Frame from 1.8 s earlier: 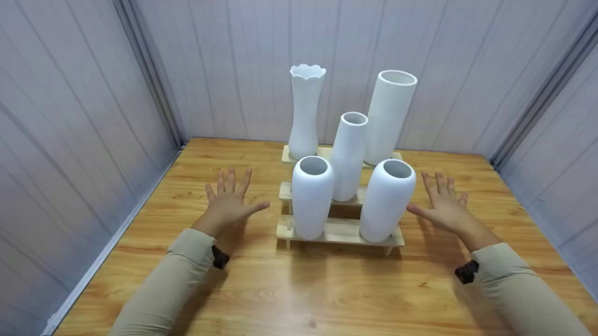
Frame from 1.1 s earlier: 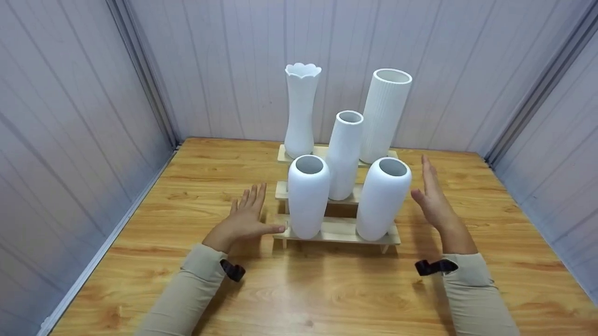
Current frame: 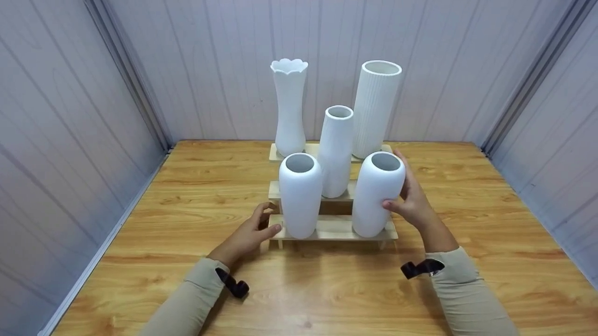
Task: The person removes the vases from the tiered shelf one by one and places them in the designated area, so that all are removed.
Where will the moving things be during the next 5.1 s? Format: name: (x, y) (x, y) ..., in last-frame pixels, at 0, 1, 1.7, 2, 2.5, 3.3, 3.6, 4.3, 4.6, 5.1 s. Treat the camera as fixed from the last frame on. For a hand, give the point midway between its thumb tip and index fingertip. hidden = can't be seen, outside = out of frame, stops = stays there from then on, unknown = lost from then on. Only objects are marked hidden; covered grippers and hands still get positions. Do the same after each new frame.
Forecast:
smooth rounded white vase: (377, 194) (377, 194) (381, 194) (386, 195) (393, 196) (417, 190) (426, 187) (442, 183) stops
right hand: (383, 173) (372, 189) (375, 190) (379, 190) (387, 190) (411, 181) (421, 179) (436, 175) stops

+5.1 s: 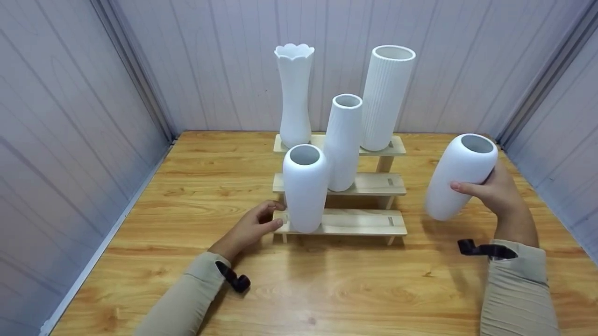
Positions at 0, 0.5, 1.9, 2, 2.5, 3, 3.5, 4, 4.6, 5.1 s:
smooth rounded white vase: (460, 177) (456, 178) (452, 183) (452, 183) (450, 181) (449, 176) (446, 170) (444, 165) stops
right hand: (453, 166) (450, 167) (445, 176) (445, 177) (439, 185) (437, 181) (433, 179) (434, 174) (438, 168) (455, 151)

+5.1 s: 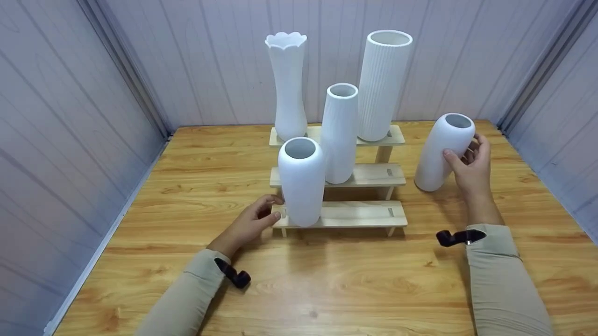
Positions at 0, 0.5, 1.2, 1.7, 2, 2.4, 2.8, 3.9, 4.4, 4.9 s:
right hand: (455, 139) (459, 134) (459, 134) (460, 133) (461, 133) (460, 131) (459, 130) (447, 134) (443, 135) (439, 137)

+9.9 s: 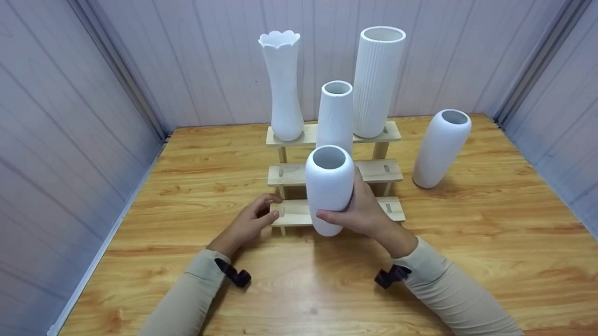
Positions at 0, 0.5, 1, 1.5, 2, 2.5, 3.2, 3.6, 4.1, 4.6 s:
smooth rounded white vase: (329, 190) (347, 188) (357, 181) (372, 172) (387, 165) (390, 164) (386, 169) (388, 170) (391, 170) (393, 169)
right hand: (323, 186) (340, 182) (350, 175) (366, 166) (378, 159) (382, 158) (378, 162) (379, 163) (384, 162) (386, 161)

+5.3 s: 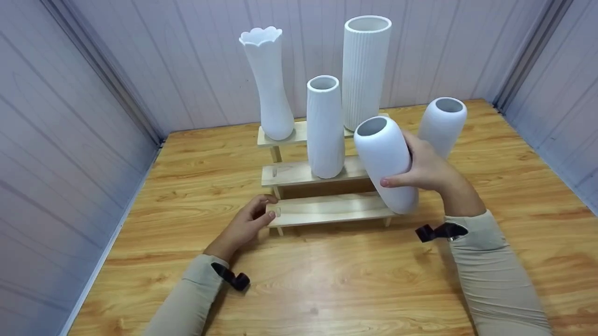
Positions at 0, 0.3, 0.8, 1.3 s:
smooth rounded white vase: (387, 164) (394, 161) (401, 156) (410, 152)
right hand: (379, 156) (386, 154) (393, 149) (400, 144)

